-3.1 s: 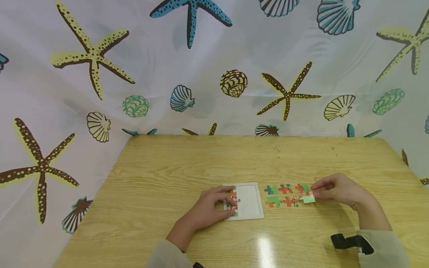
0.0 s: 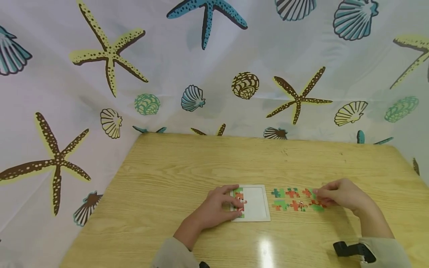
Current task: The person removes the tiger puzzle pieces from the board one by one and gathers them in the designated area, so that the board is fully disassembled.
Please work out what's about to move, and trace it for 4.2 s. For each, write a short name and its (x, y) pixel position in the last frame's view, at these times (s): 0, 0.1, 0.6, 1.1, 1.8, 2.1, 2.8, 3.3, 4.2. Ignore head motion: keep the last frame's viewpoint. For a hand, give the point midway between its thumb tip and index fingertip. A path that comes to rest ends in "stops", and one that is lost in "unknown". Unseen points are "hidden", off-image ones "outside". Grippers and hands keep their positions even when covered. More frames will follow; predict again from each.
right hand: (293, 188) (290, 187) (282, 185) (276, 182) (263, 180) (259, 180) (245, 184) (236, 186) (229, 186)

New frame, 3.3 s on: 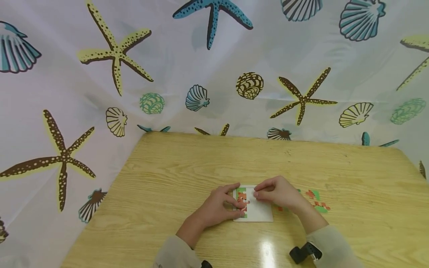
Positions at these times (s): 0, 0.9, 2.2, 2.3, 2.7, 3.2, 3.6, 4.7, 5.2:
green and orange puzzle piece with tiger eye: (241, 193) (241, 193) (241, 192) (242, 193) (244, 192) (246, 192) (249, 194) (250, 195) (258, 197)
right hand: (239, 186) (232, 186) (230, 183) (231, 184) (232, 182) (235, 183) (237, 186) (238, 186) (244, 186)

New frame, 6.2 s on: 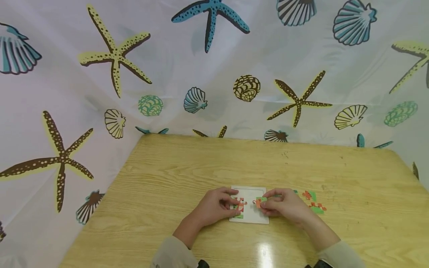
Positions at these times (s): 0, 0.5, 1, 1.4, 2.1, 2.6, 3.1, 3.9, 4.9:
green and orange puzzle piece with tiger eye: (260, 203) (263, 204) (267, 207) (271, 210) (278, 216) (279, 219) (280, 220) stops
right hand: (247, 194) (250, 196) (255, 199) (257, 201) (263, 204) (263, 207) (264, 209) (264, 211) (254, 204)

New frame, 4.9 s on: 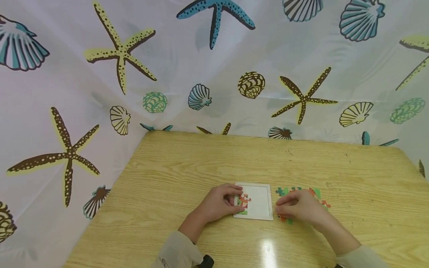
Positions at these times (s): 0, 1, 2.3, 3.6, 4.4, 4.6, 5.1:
right hand: (258, 200) (244, 195) (237, 191) (234, 189) (235, 191) (235, 191) (238, 193)

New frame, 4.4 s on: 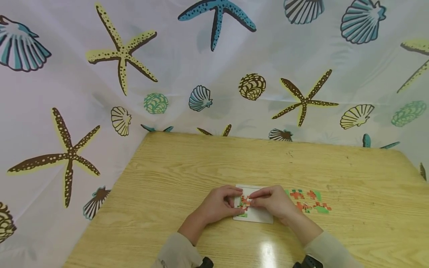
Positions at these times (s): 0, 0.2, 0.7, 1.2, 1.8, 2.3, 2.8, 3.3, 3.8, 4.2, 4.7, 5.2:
orange and white puzzle piece: (245, 201) (246, 201) (249, 203) (254, 203) (260, 203) (266, 204) (272, 207) (280, 208) (286, 212) (292, 213) (297, 215) (303, 218)
right hand: (235, 193) (236, 193) (238, 195) (243, 194) (249, 195) (254, 196) (259, 198) (266, 199) (271, 202) (276, 205) (281, 206) (287, 209)

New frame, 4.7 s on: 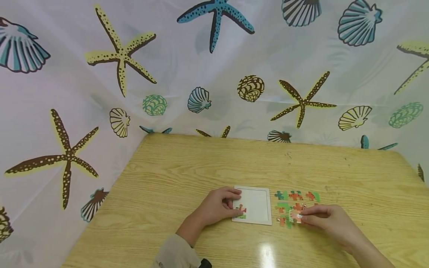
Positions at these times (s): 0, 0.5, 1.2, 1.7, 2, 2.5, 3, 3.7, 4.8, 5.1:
orange and white puzzle piece: (296, 216) (302, 219) (304, 222) (303, 224) (303, 224) (303, 224) (303, 224) hidden hidden hidden
right hand: (280, 208) (286, 211) (288, 213) (293, 212) (291, 211) (284, 211) (278, 209) (269, 205) (251, 203) (248, 202)

